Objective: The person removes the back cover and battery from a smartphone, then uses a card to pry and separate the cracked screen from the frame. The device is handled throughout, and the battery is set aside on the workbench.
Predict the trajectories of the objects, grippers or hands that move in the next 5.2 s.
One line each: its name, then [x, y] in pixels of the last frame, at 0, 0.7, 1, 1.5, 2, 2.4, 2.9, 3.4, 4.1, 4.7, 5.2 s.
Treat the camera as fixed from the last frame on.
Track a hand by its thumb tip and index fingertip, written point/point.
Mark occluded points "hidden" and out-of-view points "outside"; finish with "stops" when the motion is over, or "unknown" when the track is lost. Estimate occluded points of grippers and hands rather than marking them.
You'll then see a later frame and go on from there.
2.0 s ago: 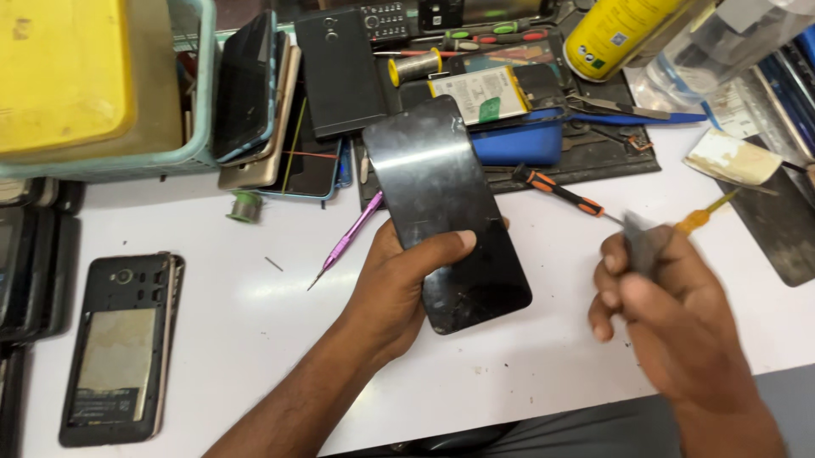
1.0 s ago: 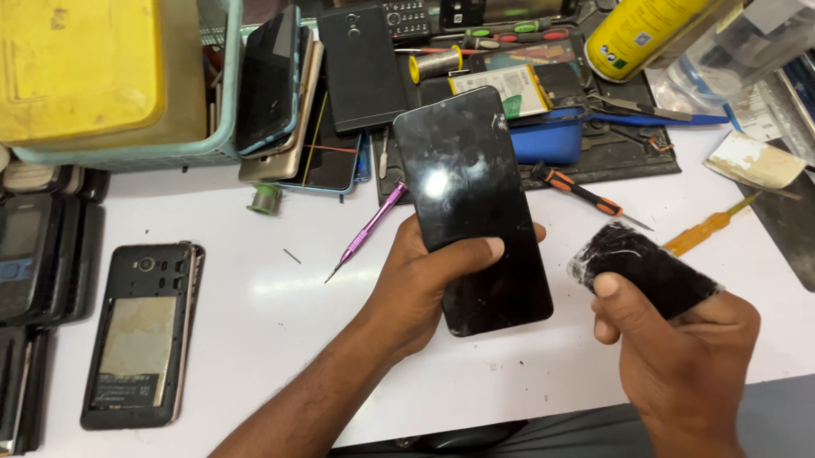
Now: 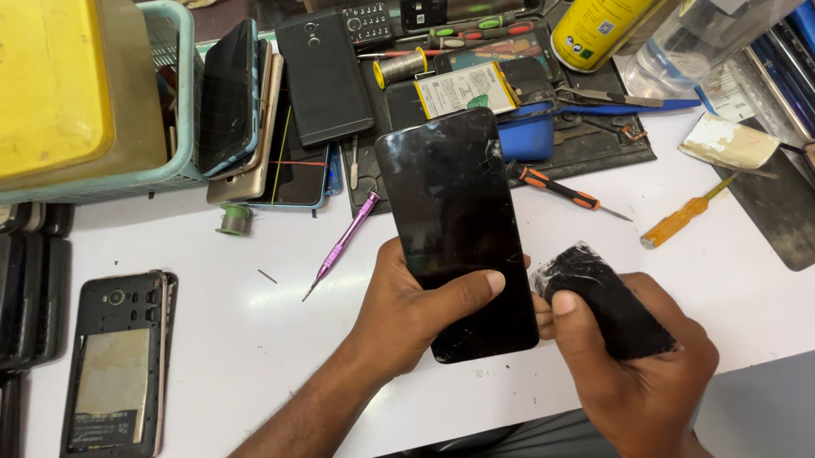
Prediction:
black smartphone with cracked screen: [458, 237] [482, 258] [493, 275] [511, 288] [510, 289] [510, 291] [516, 290] [542, 315] [542, 320] [526, 301] [482, 214]
black pry card with gold GLASS lettering: [606, 303] [693, 280] [661, 250] [687, 223] [678, 283] [673, 290] [687, 264] [699, 219] [702, 217] [765, 174] [631, 205]
left hand: [495, 281]/[505, 254] [510, 312]/[521, 274] [517, 329]/[533, 289] [533, 342]/[536, 314] [532, 344]/[534, 314] [531, 346]/[533, 313] [530, 343]/[530, 320] [531, 372]/[532, 359] [526, 383]/[538, 358] [524, 340]/[527, 325] [515, 283]/[525, 259]
right hand: [565, 294]/[569, 302] [629, 269]/[630, 231] [653, 254]/[659, 186] [645, 237]/[652, 222] [630, 266]/[635, 273] [623, 276]/[633, 285] [656, 255]/[662, 249] [652, 245]/[665, 216] [668, 252]/[658, 231] [713, 210]/[697, 199] [603, 217]/[611, 179]

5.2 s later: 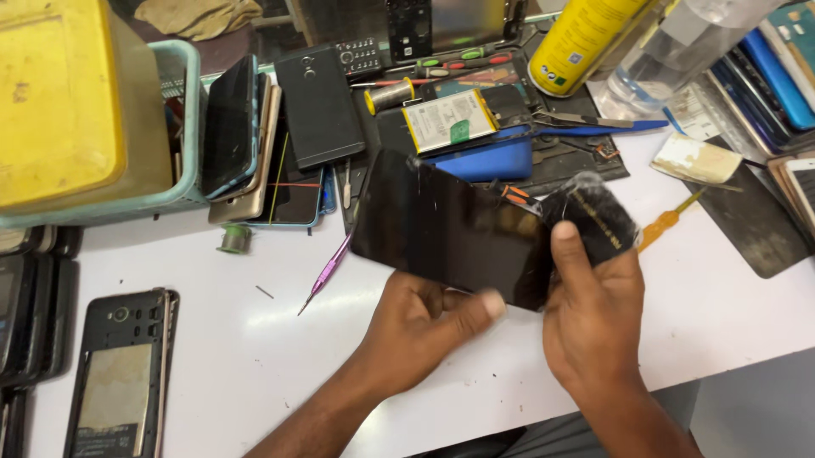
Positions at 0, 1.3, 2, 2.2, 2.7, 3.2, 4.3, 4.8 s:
black smartphone with cracked screen: [456, 232] [446, 276] [441, 276] [442, 278] [443, 281] [449, 286] [469, 302] [472, 305]
black pry card with gold GLASS lettering: [591, 221] [586, 283] [557, 286] [560, 280] [556, 274] [560, 254] [602, 251] [600, 251]
left hand: [484, 295]/[495, 272] [477, 288]/[470, 256] [475, 283]/[466, 259] [474, 286]/[467, 262] [478, 291]/[476, 268] [486, 296]/[485, 262] [496, 324]/[496, 287] [500, 324]/[499, 283]
right hand: [565, 232]/[573, 198] [545, 278]/[534, 265] [513, 277]/[525, 271] [510, 272]/[525, 271] [507, 264]/[520, 255] [515, 244]/[532, 224] [545, 224]/[558, 221] [547, 224]/[559, 215]

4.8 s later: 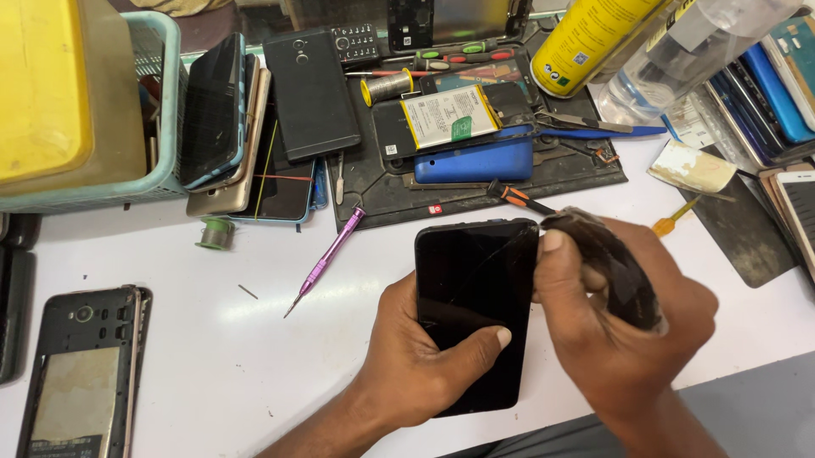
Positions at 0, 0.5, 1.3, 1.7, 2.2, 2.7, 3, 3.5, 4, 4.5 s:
black smartphone with cracked screen: [472, 317] [470, 313] [429, 277] [428, 275] [426, 276] [426, 274] [420, 271] [432, 268] [433, 249] [433, 254]
black pry card with gold GLASS lettering: [611, 267] [628, 243] [586, 357] [581, 357] [580, 355] [566, 352] [540, 330] [603, 299] [585, 272] [561, 282]
left hand: [501, 338]/[501, 295] [497, 324]/[492, 272] [462, 281]/[445, 242] [463, 277]/[443, 240] [463, 275]/[449, 242] [466, 273]/[447, 243] [461, 265]/[441, 238] [440, 273]/[436, 242] [435, 250]/[430, 211] [465, 279]/[438, 225]
right hand: [557, 237]/[569, 227] [574, 240]/[568, 237] [530, 344]/[543, 343] [528, 343]/[541, 338] [524, 338]/[540, 333] [517, 332]/[538, 326] [500, 312]/[515, 313] [565, 294]/[570, 279] [589, 289]/[568, 282] [533, 315]/[525, 304]

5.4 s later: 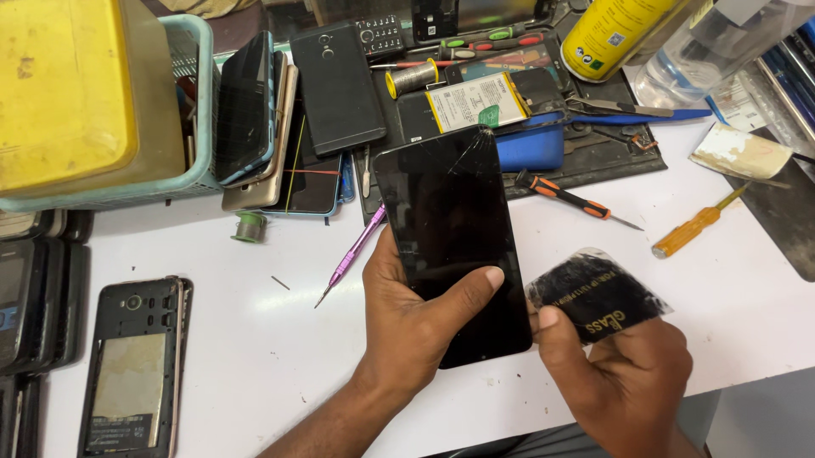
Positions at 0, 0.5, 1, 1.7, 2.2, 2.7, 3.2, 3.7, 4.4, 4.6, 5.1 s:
black smartphone with cracked screen: [453, 247] [452, 246] [451, 247] [451, 248] [452, 247] [453, 242] [469, 246] [487, 234] [503, 233] [512, 249] [503, 337]
black pry card with gold GLASS lettering: [599, 298] [593, 300] [587, 301] [585, 305] [600, 305] [598, 284] [595, 272] [620, 271] [662, 268] [674, 214] [518, 195]
left hand: [493, 273]/[467, 227] [493, 272]/[467, 227] [494, 272]/[468, 228] [492, 273]/[466, 227] [491, 268]/[462, 223] [483, 260]/[458, 215] [446, 233]/[463, 216] [428, 229]/[473, 230] [442, 224]/[462, 223] [377, 200]/[472, 207] [521, 341]/[527, 309]
right hand: [551, 314]/[546, 319] [544, 314]/[555, 342] [541, 311]/[550, 302] [538, 315]/[549, 303] [553, 297]/[548, 280] [555, 307]/[540, 308] [557, 295]/[549, 302] [567, 292]/[563, 293] [592, 281]/[591, 279] [609, 237]/[612, 229] [513, 213]/[512, 193]

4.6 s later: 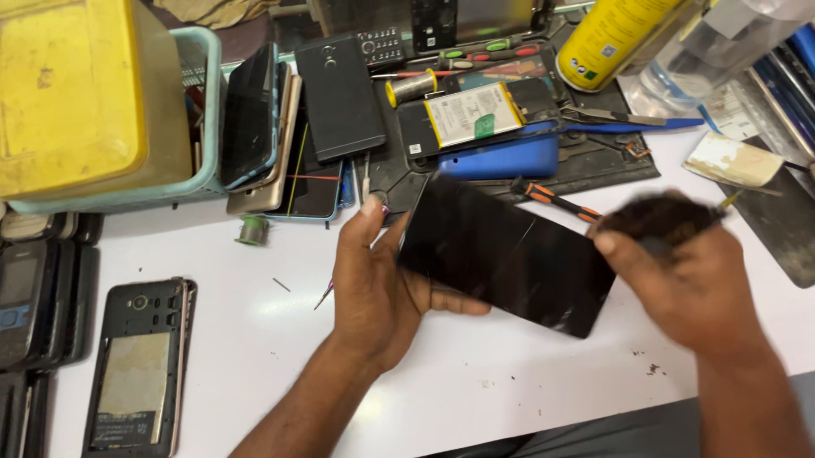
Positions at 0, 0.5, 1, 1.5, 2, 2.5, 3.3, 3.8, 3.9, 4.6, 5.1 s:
black smartphone with cracked screen: [507, 254] [498, 339] [484, 305] [485, 302] [484, 303] [483, 306] [444, 290] [470, 304] [472, 306] [474, 310] [480, 320]
black pry card with gold GLASS lettering: [660, 221] [506, 203] [634, 252] [631, 250] [622, 252] [615, 248] [596, 223] [533, 238] stops
left hand: [376, 206]/[468, 213] [515, 344]/[522, 312] [510, 306]/[516, 267] [513, 308]/[520, 269] [513, 307]/[512, 270] [511, 307]/[511, 271] [411, 247]/[506, 232] [426, 227]/[518, 236] [430, 231]/[515, 239] [442, 240]/[501, 258] [461, 247]/[505, 278]
right hand: [601, 243]/[604, 236] [507, 219]/[506, 200] [577, 269]/[564, 267] [566, 258]/[556, 267] [562, 259]/[552, 268] [558, 256]/[555, 272] [564, 244]/[555, 262] [584, 258]/[578, 234] [547, 275]/[530, 251] [499, 269]/[486, 258] [510, 263]/[501, 261]

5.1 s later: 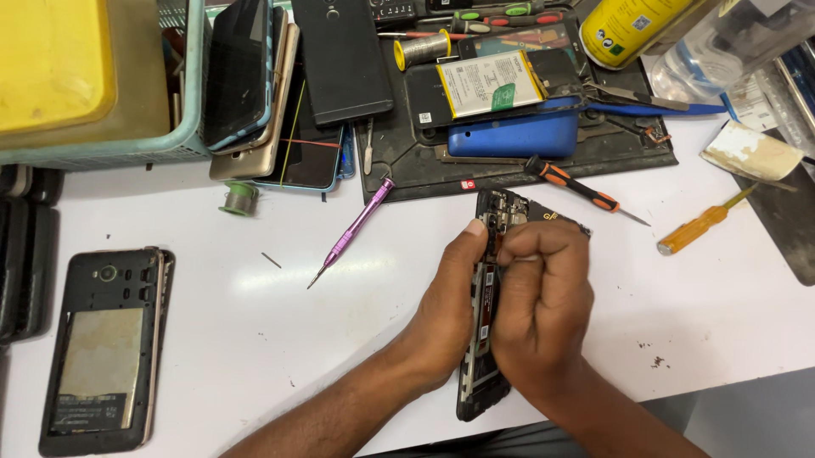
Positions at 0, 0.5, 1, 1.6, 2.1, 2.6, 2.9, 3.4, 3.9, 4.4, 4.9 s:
black smartphone with cracked screen: [489, 305] [495, 306] [502, 304] [497, 301] [500, 304] [499, 300] [507, 302] [495, 277] [479, 257] stops
left hand: [472, 227]/[515, 263] [474, 235]/[528, 255] [480, 225]/[539, 254] [472, 219]/[532, 249] [477, 220]/[534, 255] [472, 217]/[538, 249] [471, 215]/[558, 247] [453, 193]/[548, 213] [437, 176]/[516, 185] [423, 174]/[515, 176] [428, 175]/[525, 178]
right hand: [526, 248]/[517, 244] [534, 260]/[522, 255] [558, 247]/[558, 243] [504, 279]/[515, 258] [517, 289]/[522, 275] [519, 283]/[521, 260] [562, 268]/[559, 234] [581, 277]/[585, 257] [492, 352]/[495, 331] [481, 384]/[483, 333] [466, 393]/[476, 348]

